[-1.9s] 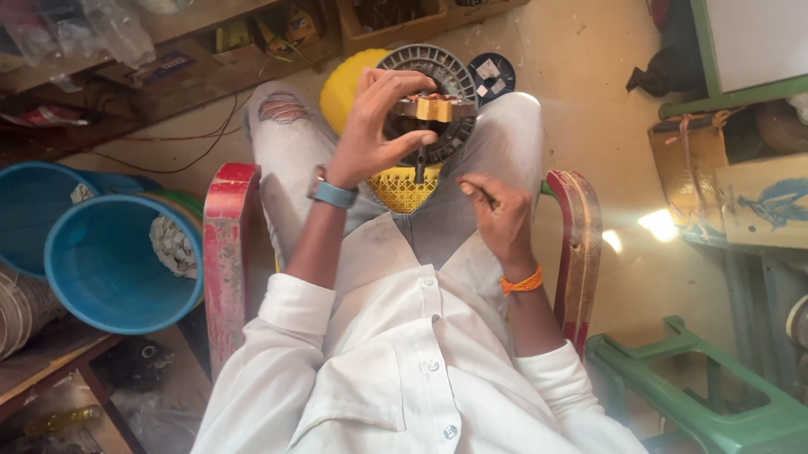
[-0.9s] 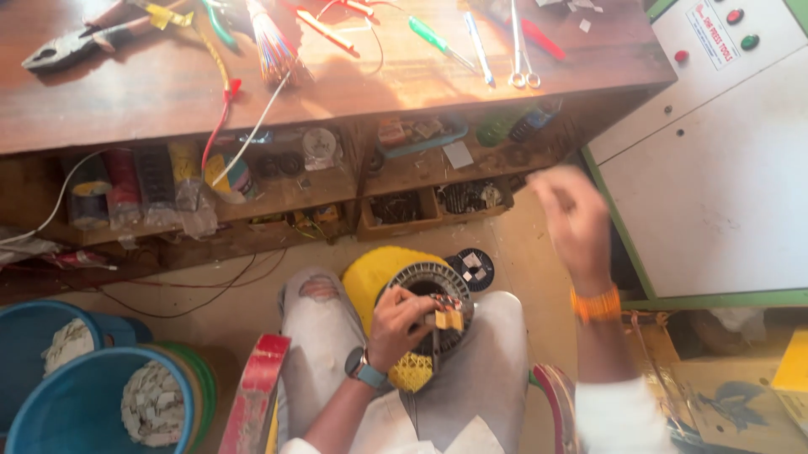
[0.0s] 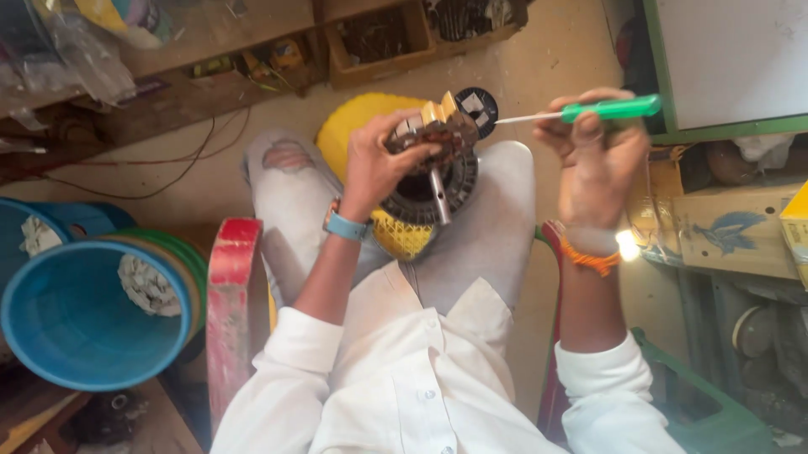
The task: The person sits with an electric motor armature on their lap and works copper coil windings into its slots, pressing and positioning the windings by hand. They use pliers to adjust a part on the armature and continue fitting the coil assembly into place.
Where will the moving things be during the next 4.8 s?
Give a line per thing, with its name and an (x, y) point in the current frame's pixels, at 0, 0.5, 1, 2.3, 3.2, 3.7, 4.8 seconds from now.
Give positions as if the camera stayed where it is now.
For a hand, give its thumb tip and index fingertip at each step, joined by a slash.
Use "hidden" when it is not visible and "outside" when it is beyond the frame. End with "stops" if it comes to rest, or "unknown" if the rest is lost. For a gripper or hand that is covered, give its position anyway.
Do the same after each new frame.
motor armature with shaft and copper coils: (432, 126) (431, 128) (432, 130) (434, 128) (440, 142) stops
green-handled screwdriver: (587, 112) (503, 123) (511, 126) (473, 128) (495, 165) (512, 154) (473, 166)
left hand: (434, 149)/(418, 112) (437, 144)/(429, 105) (442, 145)/(432, 104) (435, 153)/(429, 116) (438, 161)/(435, 124) stops
right hand: (591, 115)/(585, 93) (489, 122)/(494, 101) (494, 123)/(501, 108) (452, 128)/(465, 114) (484, 160)/(492, 150) (503, 156)/(503, 136) (460, 158)/(473, 149)

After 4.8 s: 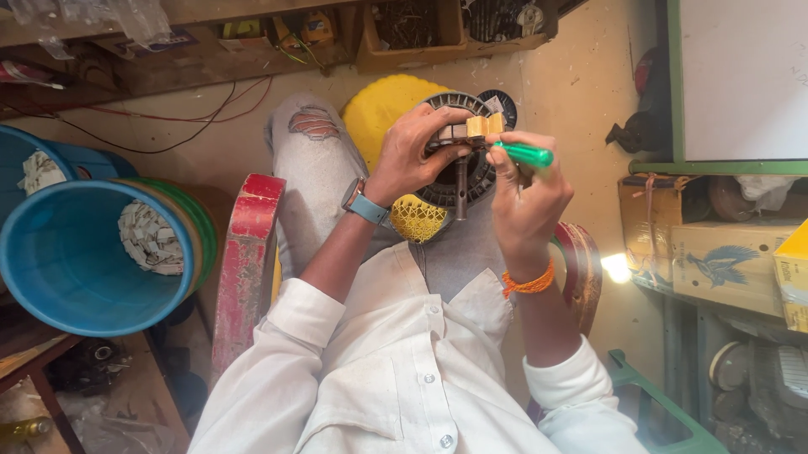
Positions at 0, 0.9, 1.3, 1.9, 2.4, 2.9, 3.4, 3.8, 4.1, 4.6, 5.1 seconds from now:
motor armature with shaft and copper coils: (472, 130) (474, 135) (464, 161) (460, 172) (455, 160) (448, 162) (453, 156) (458, 156) (461, 159) (466, 160) (468, 165)
green-handled screwdriver: (511, 150) (527, 164) outside hidden hidden hidden hidden hidden hidden hidden hidden
thin copper wire: hidden hidden hidden hidden (488, 154) (478, 162) (489, 168) (500, 173) (484, 149) (473, 133) (471, 133)
left hand: (466, 153)/(468, 116) (466, 155)/(471, 120) (446, 176)/(465, 142) (440, 182)/(465, 148) (442, 175)/(459, 147) (426, 172)/(446, 150) (452, 172)/(455, 142) (441, 163)/(452, 141) (447, 165)/(455, 145) (450, 171)/(458, 144) (450, 172)/(457, 147)
right hand: (494, 145)/(507, 138) (514, 162)/(523, 154) outside (545, 28)/(541, 23) (510, 166)/(502, 157) (486, 171)/(487, 157) (465, 189)/(467, 191) (507, 176)/(510, 173) (499, 153)/(500, 150) (485, 122)/(489, 118) (463, 118)/(476, 110)

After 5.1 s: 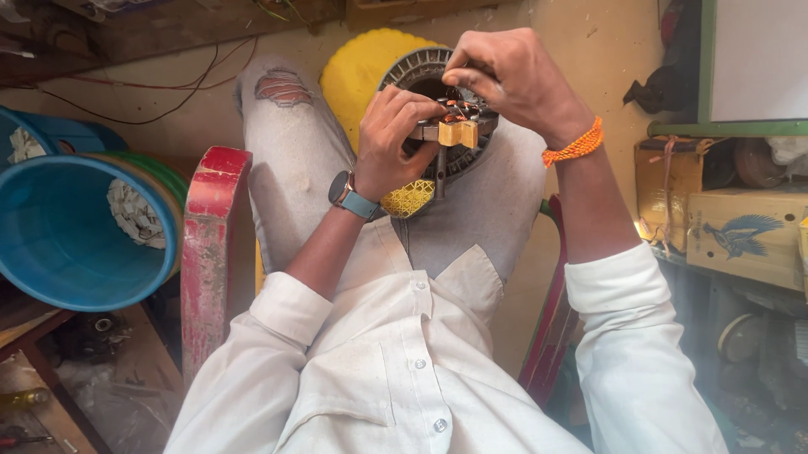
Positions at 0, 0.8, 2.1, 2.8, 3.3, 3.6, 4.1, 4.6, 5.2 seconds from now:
thin copper wire: (454, 95) (442, 60) (435, 153) (437, 183) (446, 160) (453, 143) (467, 108) (480, 102) (443, 84)
left hand: (434, 139)/(438, 111) (431, 147)/(435, 100) (446, 106)/(479, 26) (445, 113)/(479, 67) (453, 136)/(459, 105) (440, 132)/(453, 110) (438, 136)/(458, 112) (435, 136)/(447, 114) (422, 75)/(407, 9)
right hand: (445, 77)/(459, 68) (429, 7)/outside (433, 167)/(435, 169) (455, 191)/(437, 201) (526, 182)/(513, 181) (526, 126)/(507, 128) (494, 104)/(472, 105) (519, 101)/(495, 101) (446, 57)/(436, 49)

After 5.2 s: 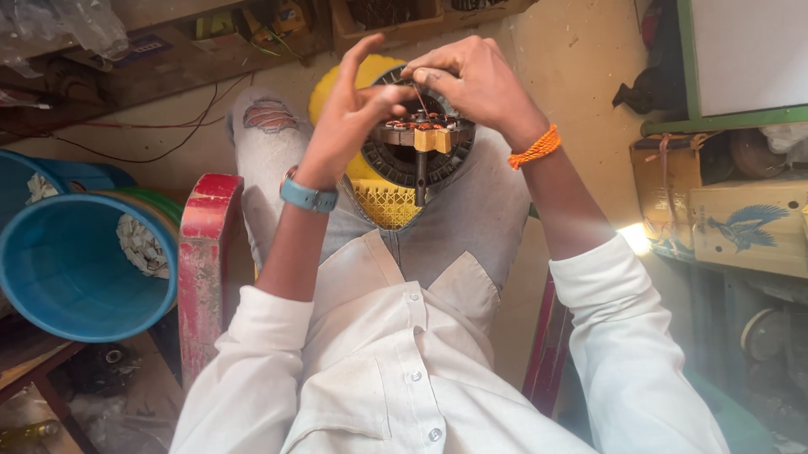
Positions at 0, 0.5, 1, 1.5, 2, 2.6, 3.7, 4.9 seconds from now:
thin copper wire: (420, 100) (432, 161) (439, 136) (445, 113) (450, 90) hidden hidden (431, 80)
left hand: (397, 92)/(380, 34) (420, 120)/(413, 23) (432, 163)/(432, 96) (431, 142)/(429, 119) (436, 155)/(428, 111) (426, 122)/(428, 26) (435, 146)/(428, 119) (433, 107)/(414, 34)
right hand: (420, 74)/(410, 68) (447, 163)/(447, 164) (473, 201)/(465, 205) (470, 106)/(473, 97) (466, 51)/(461, 47) (451, 129)/(455, 129) (516, 172)/(519, 177) (427, 49)/(435, 50)

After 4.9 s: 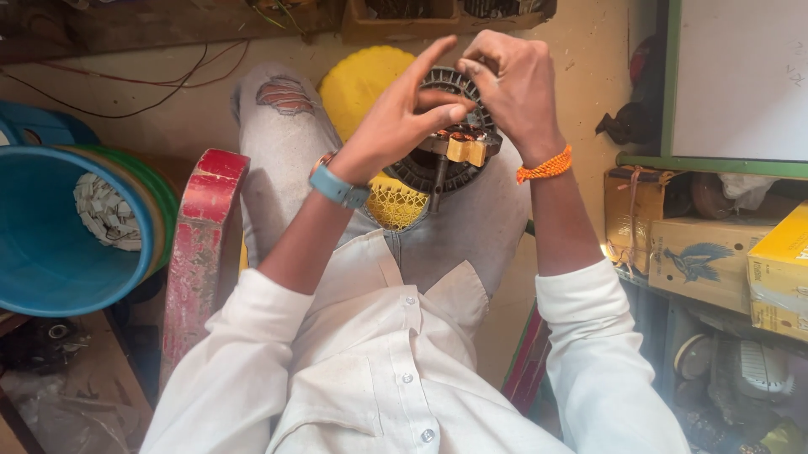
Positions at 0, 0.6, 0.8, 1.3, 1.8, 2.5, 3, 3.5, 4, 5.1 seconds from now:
thin copper wire: (460, 88) (448, 171) (452, 162) (460, 139) (468, 116) hidden hidden hidden (476, 127) hidden
left hand: (461, 116)/(451, 39) (442, 131)/(462, 70) (441, 149)/(457, 95) (447, 152)/(454, 127) (445, 154)/(455, 129) (450, 136)/(469, 72) (454, 159)/(460, 108) (453, 150)/(452, 128) (453, 155)/(456, 129) (448, 125)/(455, 39)
right hand: (462, 57)/(469, 59) (456, 177)/(461, 181) (446, 193)/(447, 199) (492, 162)/(498, 157) (474, 99)/(478, 96) (450, 163)/(466, 163) (441, 195)/(443, 199) (507, 157)/(515, 155) (485, 120)/(494, 120) (460, 151)/(472, 152)

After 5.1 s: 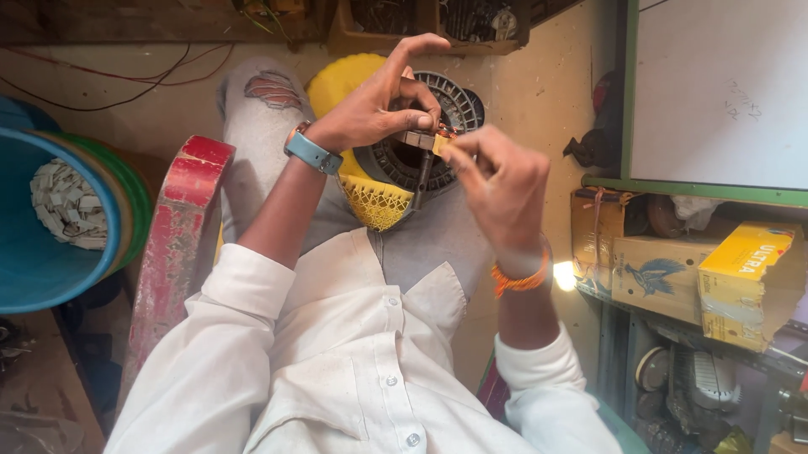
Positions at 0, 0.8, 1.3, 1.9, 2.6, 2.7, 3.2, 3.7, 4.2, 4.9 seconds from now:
motor armature with shaft and copper coils: (437, 141) (444, 143) (444, 144) (453, 139) stops
thin copper wire: hidden hidden hidden (444, 92) hidden hidden hidden hidden (447, 94) (433, 184)
left hand: (433, 126)/(442, 46) (442, 158)/(448, 130) (437, 155)/(448, 131) (446, 114)/(436, 31) (444, 119)/(467, 92) (438, 132)/(457, 88) (442, 149)/(448, 125) (441, 155)/(451, 119) (453, 110)/(437, 80) (445, 118)/(442, 87)
right hand: (446, 148)/(457, 150) (492, 190)/(492, 199) (488, 124)/(495, 130) (445, 67)/(455, 68) (428, 185)/(430, 193) (428, 187)/(429, 194) (481, 161)/(489, 162) (467, 119)/(469, 119) (456, 77)/(460, 81) (435, 196)/(436, 206)

